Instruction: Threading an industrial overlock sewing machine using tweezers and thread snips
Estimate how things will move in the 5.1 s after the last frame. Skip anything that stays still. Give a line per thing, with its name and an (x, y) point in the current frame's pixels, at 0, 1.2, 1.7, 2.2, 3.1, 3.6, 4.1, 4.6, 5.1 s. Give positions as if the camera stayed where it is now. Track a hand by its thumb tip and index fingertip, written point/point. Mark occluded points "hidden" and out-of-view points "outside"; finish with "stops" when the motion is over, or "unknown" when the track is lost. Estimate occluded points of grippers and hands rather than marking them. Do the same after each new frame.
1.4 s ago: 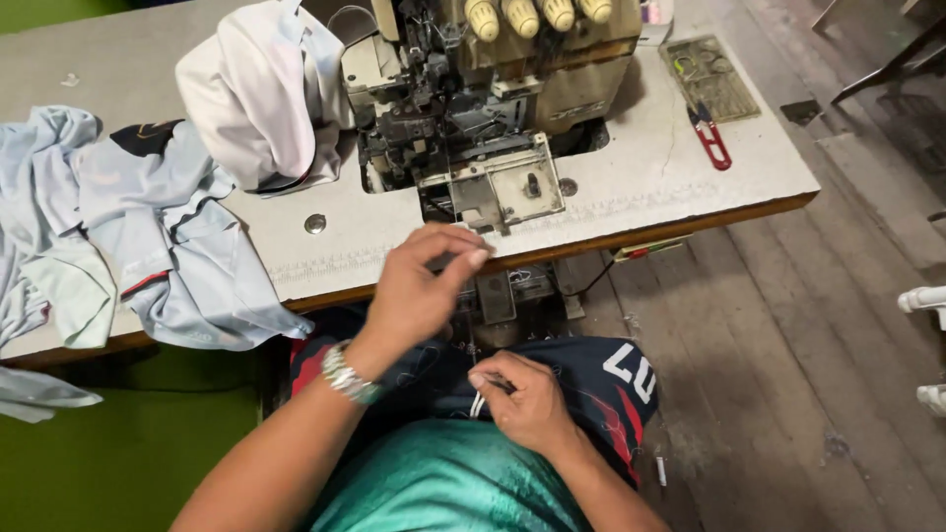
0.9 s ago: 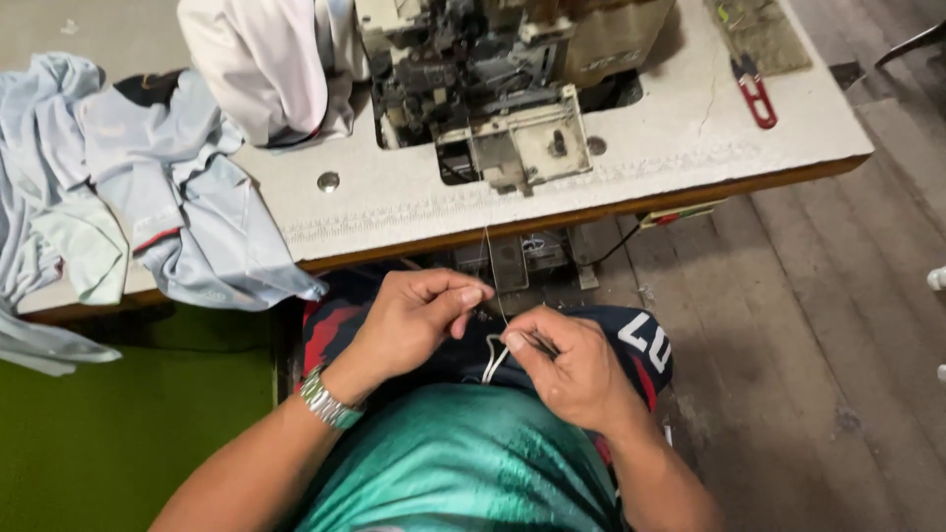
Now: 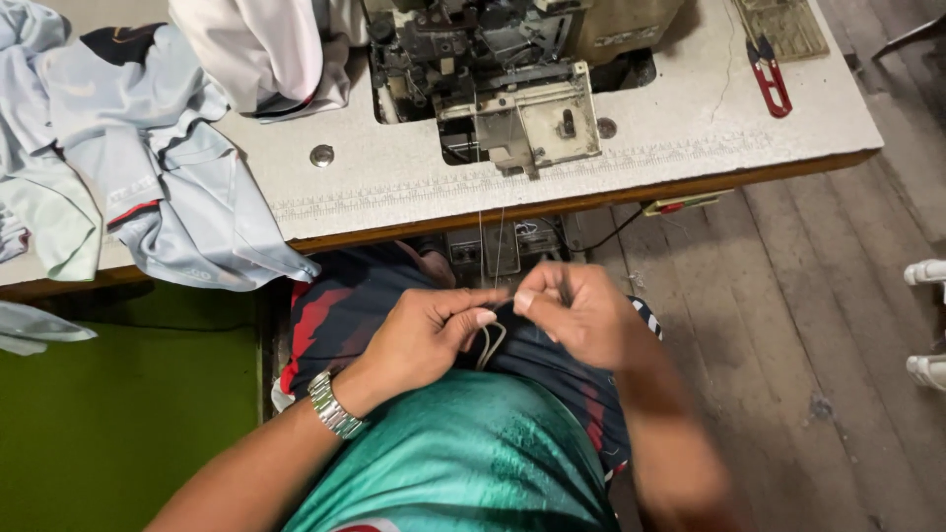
metal tweezers: hidden (533, 276) (537, 306) (529, 298) (498, 303) (520, 271) (517, 283) (534, 294) (531, 292)
white thread: (497, 281) (488, 258) (478, 286) (469, 281) (481, 252) (482, 238) (483, 240) (485, 238) (470, 256)
left hand: (488, 313)/(506, 296) (483, 311)/(492, 323) (467, 296)/(473, 316) (447, 281)/(455, 283) (448, 276)/(461, 281) (460, 286)/(471, 295) (454, 273)/(460, 289) (462, 282)/(464, 296) (389, 190)/(405, 208)
right hand: (523, 302)/(525, 320) (489, 285)/(476, 283) (501, 292)/(494, 297) (486, 301)/(479, 319) (477, 288)/(462, 303) (473, 270)/(472, 280) (476, 272)/(465, 264) (482, 280)/(477, 292) (493, 288)/(484, 306)

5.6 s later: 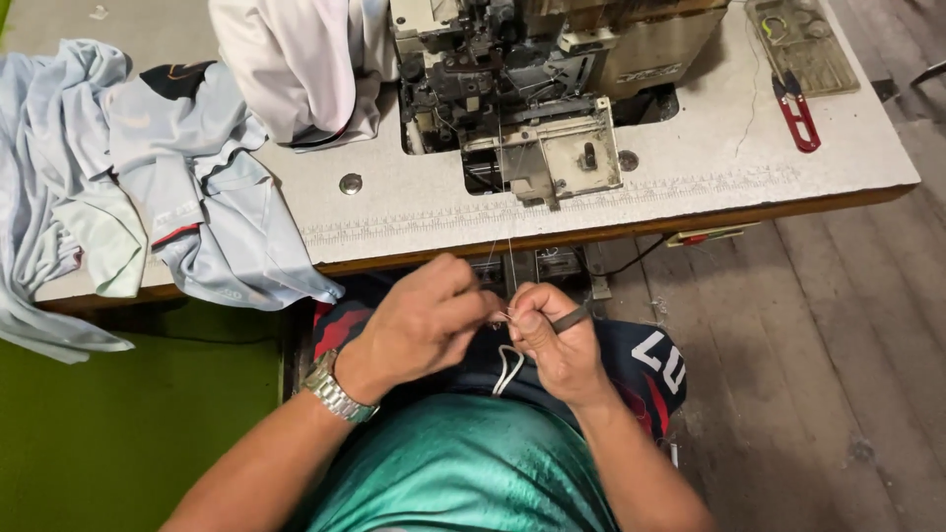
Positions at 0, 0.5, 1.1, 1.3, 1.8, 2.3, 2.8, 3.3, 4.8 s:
metal tweezers: (569, 319) (552, 319) (566, 330) (587, 330) (774, 207) (732, 145) (719, 110) stops
red thread snips: (797, 115) (797, 115) (797, 115) (797, 115) (797, 115) (799, 97) (801, 82) hidden (780, 86)
white thread: (510, 281) (494, 293) (531, 279) (517, 306) (511, 295) (532, 265) (522, 258) (528, 254) (573, 231)
left hand: (498, 313)/(492, 315) (451, 261)/(460, 289) (478, 268)/(513, 261) (483, 290)/(488, 303) (486, 339)/(495, 336) (524, 342)/(532, 332) (520, 330)/(533, 319) (525, 326)/(537, 319) (556, 284)/(556, 286)
right hand: (520, 308)/(515, 323) (502, 296)/(497, 313) (528, 332)/(516, 328) (551, 319)/(540, 315) (743, 206)/(735, 178) (711, 82)/(736, 82) (770, 92)/(807, 84) (702, 136)/(693, 137) (786, 99)/(791, 63)

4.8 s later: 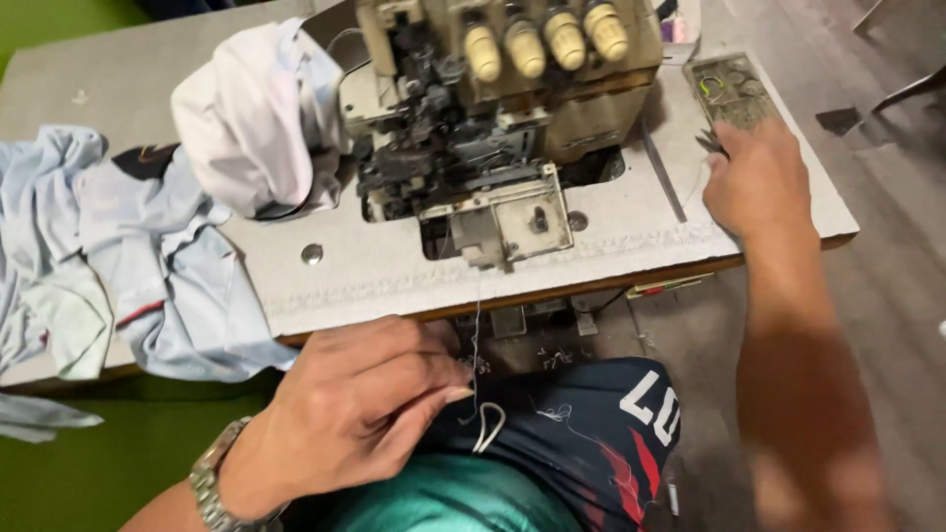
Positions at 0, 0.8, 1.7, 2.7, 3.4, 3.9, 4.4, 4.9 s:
metal tweezers: (662, 177) (662, 177) (656, 182) hidden (546, 185) (548, 194) (522, 158) (514, 152)
red thread snips: (714, 145) (713, 170) stops
white thread: (477, 328) (508, 239) (478, 194) hidden (526, 168) (523, 174) (477, 200) (478, 209)
left hand: (457, 384)/(465, 380) (525, 285)/(524, 294) (489, 255)/(507, 236) (534, 178)/(534, 171) (498, 206)/(493, 116) (475, 181)/(480, 123) (428, 244)/(446, 217) (434, 237)/(455, 213)
right hand: (720, 157)/(721, 124) (688, 203)/(692, 186) (697, 211)/(694, 206) (624, 253)/(616, 253) (561, 210)/(559, 192) (580, 211)/(556, 196) (578, 154)/(542, 164) (533, 144)/(540, 154)

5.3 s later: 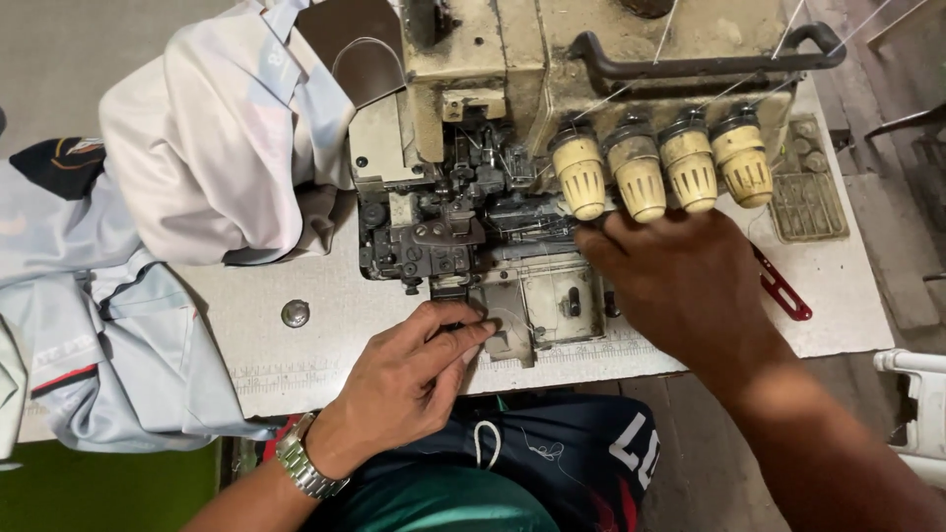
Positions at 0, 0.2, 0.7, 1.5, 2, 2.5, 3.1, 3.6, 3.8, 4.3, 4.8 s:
metal tweezers: (562, 235) (565, 237) (595, 278) (615, 280) (575, 244) (563, 236) (560, 232) (557, 232) (552, 233) (541, 233) (528, 238)
white thread: (513, 310) (515, 312) (537, 318) (549, 303) (527, 304) (518, 302) (517, 303) (512, 303) (511, 305) (504, 306) (503, 309)
left hand: (461, 347)/(489, 323) (462, 347)/(492, 326) (477, 344)/(505, 325) (491, 344)/(509, 323) (476, 340)/(505, 327) (468, 343)/(500, 330) (467, 344)/(499, 332) (468, 345)/(498, 333) (466, 347)/(496, 334) stops
right hand: (601, 229)/(596, 243) (610, 237)/(589, 236) (659, 285)/(613, 274) (660, 287)/(626, 271) (630, 250)/(593, 235) (601, 223)/(585, 193) (607, 216)/(577, 186) (611, 219)/(588, 229) (611, 225)/(580, 229) (593, 240)/(560, 224) (573, 252)/(551, 232)

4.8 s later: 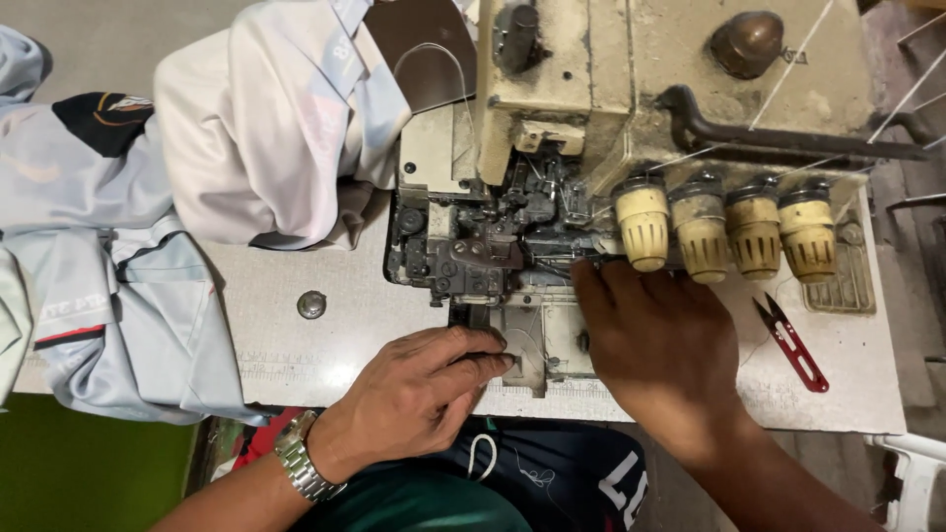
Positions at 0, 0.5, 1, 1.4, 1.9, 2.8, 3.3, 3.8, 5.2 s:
metal tweezers: (559, 267) (559, 298) (546, 427) (640, 408) (717, 408) (652, 393) (635, 380) (620, 378) (597, 292)
white thread: (523, 337) (511, 328) (538, 354) (514, 408) (508, 370) (606, 356) (586, 349) (575, 351) (560, 341)
left hand: (480, 371)/(508, 364) (461, 363)/(493, 349) (518, 395)/(530, 390) (483, 527)/(501, 525) (605, 486)/(626, 486) (595, 349)/(612, 342) (599, 352)/(614, 341) (594, 354)/(611, 342) (493, 373)/(498, 347)
right hand: (603, 290)/(585, 266) (621, 320)/(571, 300) (591, 426)/(569, 409) (646, 418)/(637, 397) (714, 430)/(701, 397) (672, 409)/(660, 389) (661, 399)/(655, 376) (657, 402)/(639, 374) (627, 314)/(612, 298)

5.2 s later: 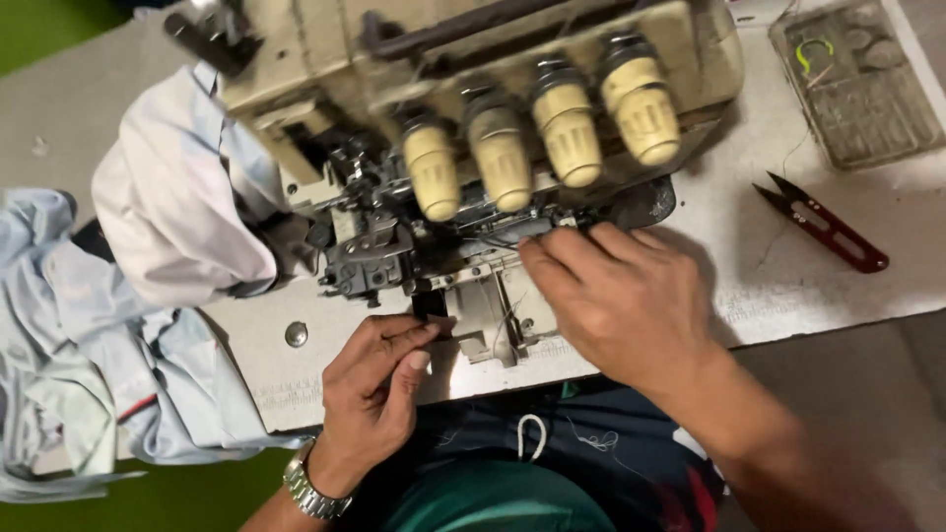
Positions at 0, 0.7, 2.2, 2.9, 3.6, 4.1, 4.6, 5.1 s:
metal tweezers: (510, 245) (503, 240) (478, 244) (573, 326) (492, 263) (501, 250) (505, 259) (512, 247)
white thread: (485, 307) (497, 329) (485, 333) (465, 309) (446, 263) (455, 281) (454, 247) (458, 298)
left hand: (418, 357)/(433, 330) (432, 355)/(444, 332) (414, 361)/(432, 337) (424, 361)/(442, 344) (405, 332)/(415, 299) (418, 305)/(422, 272) (438, 260)/(443, 263) (408, 320)/(414, 306)
right hand: (553, 257)/(526, 246) (548, 253)/(522, 237) (523, 259)/(496, 243) (560, 330)/(556, 308) (475, 252)/(475, 225) (471, 244)/(476, 249) (480, 248)/(475, 256) (489, 238)/(479, 236)

